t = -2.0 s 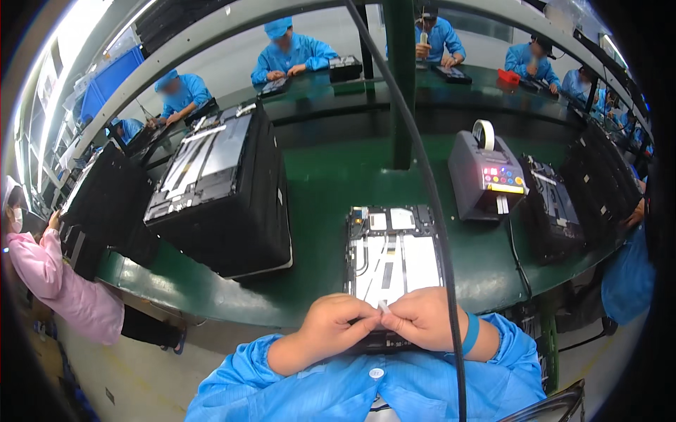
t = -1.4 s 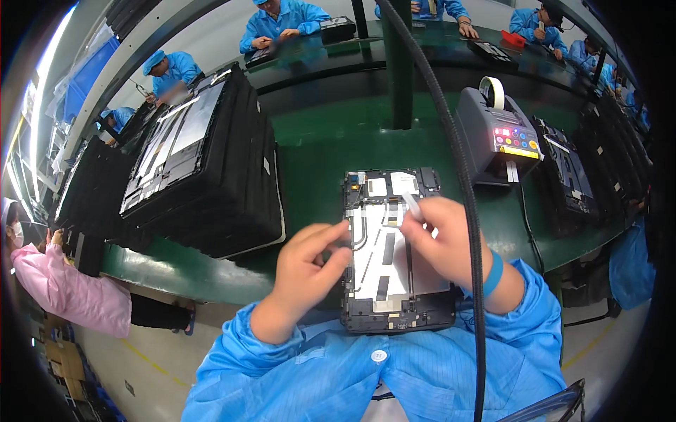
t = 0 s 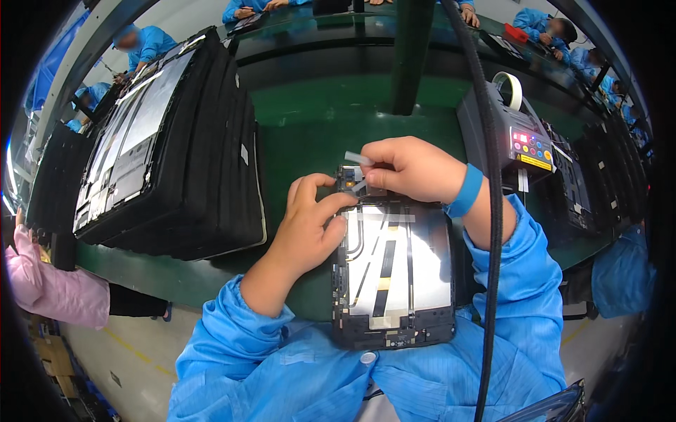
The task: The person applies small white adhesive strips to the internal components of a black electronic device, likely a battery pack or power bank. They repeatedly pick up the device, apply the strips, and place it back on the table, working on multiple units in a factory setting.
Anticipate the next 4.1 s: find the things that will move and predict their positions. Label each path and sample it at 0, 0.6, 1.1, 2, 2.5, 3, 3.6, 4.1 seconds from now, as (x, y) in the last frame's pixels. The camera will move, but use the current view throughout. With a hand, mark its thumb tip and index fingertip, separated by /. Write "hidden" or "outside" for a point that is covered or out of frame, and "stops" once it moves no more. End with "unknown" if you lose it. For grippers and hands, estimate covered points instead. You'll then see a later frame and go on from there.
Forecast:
black tablet assembly with silver panel: (393, 258) (393, 259) (396, 261) (395, 261) (396, 262) (394, 260) (412, 274) (396, 259)
small white adhesive strip: (359, 186) hidden hidden (357, 193) (357, 189) (357, 184) (377, 197) hidden
small white adhesive strip: (357, 158) (342, 172) (341, 171) (351, 159) (358, 139) (365, 131) (416, 177) (453, 216)
left hand: (334, 222)/(348, 201) (334, 222)/(347, 203) (336, 223)/(346, 203) (331, 220)/(347, 202) (332, 219)/(350, 202) (332, 217)/(341, 196) (435, 277)/(426, 270) (431, 210)/(440, 189)
right hand: (367, 180)/(370, 175) (358, 199)/(370, 184) (364, 197)/(365, 184) (364, 178)/(368, 176) (361, 189)/(371, 161) (367, 164)/(374, 156) (441, 276)/(439, 260) (428, 272)/(449, 219)

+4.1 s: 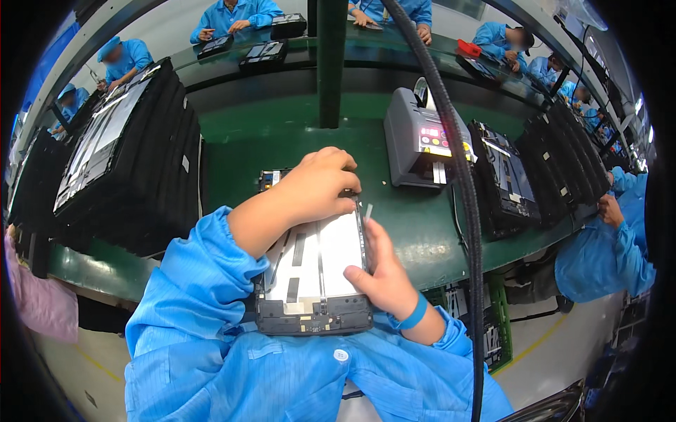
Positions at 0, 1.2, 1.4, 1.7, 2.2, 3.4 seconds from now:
black tablet assembly with silver panel: (314, 253) (292, 265) stops
small white adhesive strip: (369, 212) (321, 159) (323, 159) (323, 161) (330, 153) hidden
left hand: (347, 208)/(355, 189) (309, 221)/(315, 207) (307, 220)/(312, 202) (307, 219)/(312, 195) (308, 219)/(313, 198) (313, 206)/(312, 200)
right hand: (346, 266)/(368, 217) (325, 198)/(323, 166) (326, 198)/(324, 167) (327, 197)/(325, 168) (334, 189)/(334, 170) (327, 204)/(341, 196)

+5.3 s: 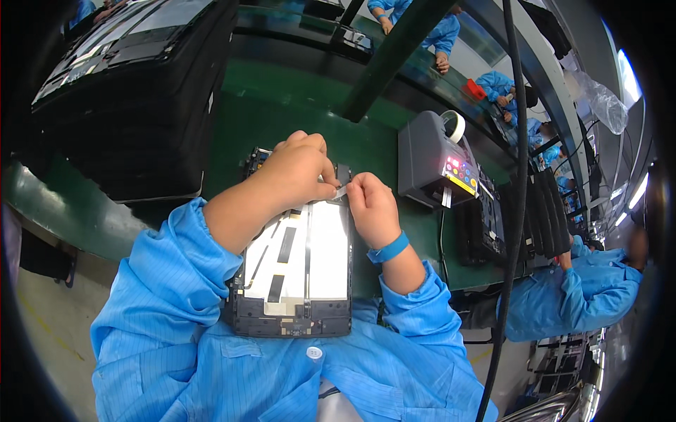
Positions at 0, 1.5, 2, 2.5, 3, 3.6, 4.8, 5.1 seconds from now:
black tablet assembly with silver panel: (293, 247) (294, 247) (292, 249) (292, 246) (326, 144) (139, 3) stops
small white adhesive strip: (339, 193) (339, 192) (324, 189) (329, 190) (329, 190) hidden hidden hidden
small white adhesive strip: (445, 197) (445, 197) (445, 197) (445, 197) (445, 197) (445, 197) (328, 266) (313, 259)
small white adhesive strip: (449, 198) (449, 198) (449, 198) (449, 198) (449, 198) (449, 198) (375, 233) (341, 248)
right hand: (348, 185)/(352, 190) (341, 182)/(356, 187) (329, 188)/(349, 188) (344, 239)/(354, 216) (422, 233)/(402, 150) (260, 17)/(267, 20) (332, 276)/(326, 277) (325, 264)/(329, 256)

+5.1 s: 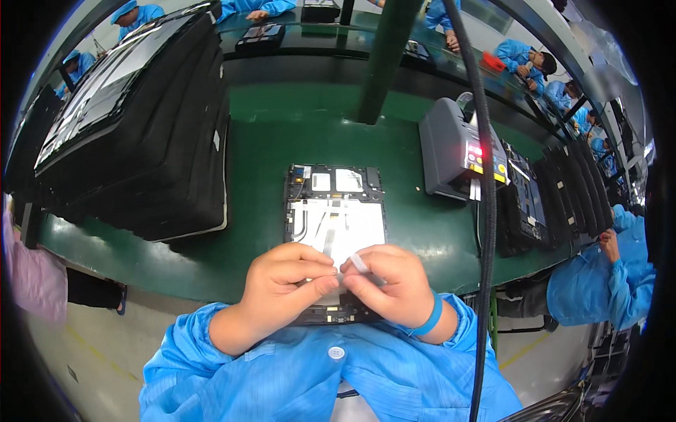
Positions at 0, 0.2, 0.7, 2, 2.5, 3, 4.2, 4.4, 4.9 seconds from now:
small white adhesive strip: (339, 272) (347, 234) (286, 169) (304, 155) (302, 160) (300, 160) (311, 184) (310, 180) (310, 188)
small white adhesive strip: (359, 263) (363, 216) (291, 157) (313, 146) (311, 152) (311, 154) (313, 158) (315, 156) (294, 164)
left hand: (330, 280)/(330, 270) (300, 237)/(298, 221) (295, 218)/(293, 205) (289, 218)/(298, 193) stops
right hand: (350, 277)/(354, 269) (350, 234)/(357, 231) (309, 183)/(298, 164) (313, 190)/(313, 161) (313, 197)/(311, 168) (315, 194)/(311, 166) (320, 178)/(320, 174) (321, 179)/(321, 172) (310, 182)/(304, 171)

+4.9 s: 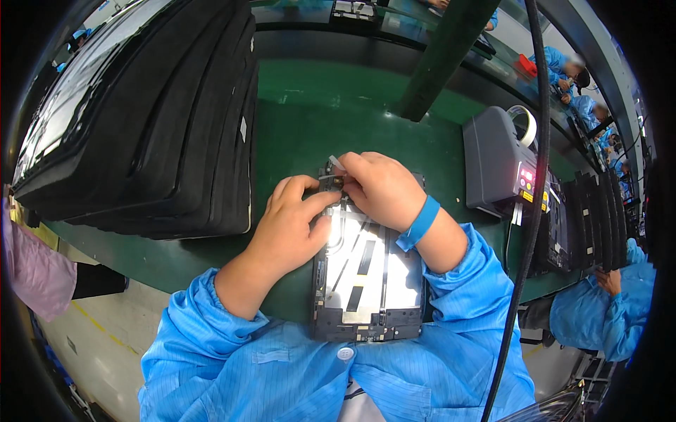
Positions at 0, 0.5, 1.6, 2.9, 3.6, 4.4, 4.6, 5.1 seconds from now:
small white adhesive strip: (346, 188) (345, 197) (334, 199) (347, 180) stops
small white adhesive strip: (336, 164) (346, 158) (353, 139) (363, 138) (361, 160) (387, 180) (399, 179) (424, 177)
left hand: (323, 220)/(334, 195) (321, 218)/(337, 195) (322, 226)/(330, 200) (322, 222)/(336, 197) (321, 222)/(336, 196) (327, 219)/(340, 196) (356, 276)/(362, 244) (423, 276)/(424, 258)
right hand: (349, 183)/(343, 170) (357, 187)/(355, 170) (346, 186)/(352, 165) (361, 174)/(363, 158) (354, 191)/(357, 177) (381, 211)/(378, 194) (386, 278)/(383, 271) (440, 272)/(442, 267)

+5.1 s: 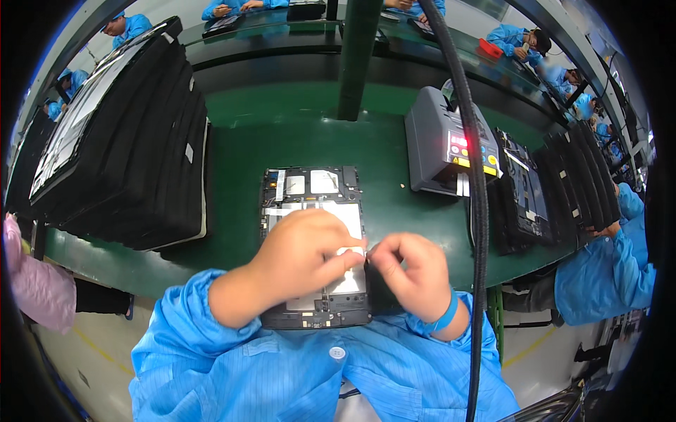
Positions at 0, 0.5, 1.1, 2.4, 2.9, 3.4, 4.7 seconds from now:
black tablet assembly with silver panel: (315, 246) (314, 251) (319, 253) (326, 249) (330, 244) (331, 244) (67, 58)
small white adhesive strip: (355, 169) (380, 165) (353, 149) (355, 188) (357, 187) (357, 187) hidden
left hand: (355, 259)/(354, 242) (337, 212)/(346, 196) (336, 214)/(342, 190) (343, 196)/(343, 188) stops
right hand: (376, 255)/(378, 250) (376, 193)/(381, 174) (356, 187)/(357, 155) (358, 185)/(366, 181) (363, 178)/(367, 178) (362, 178)/(377, 179) (101, 26)/(124, 48)

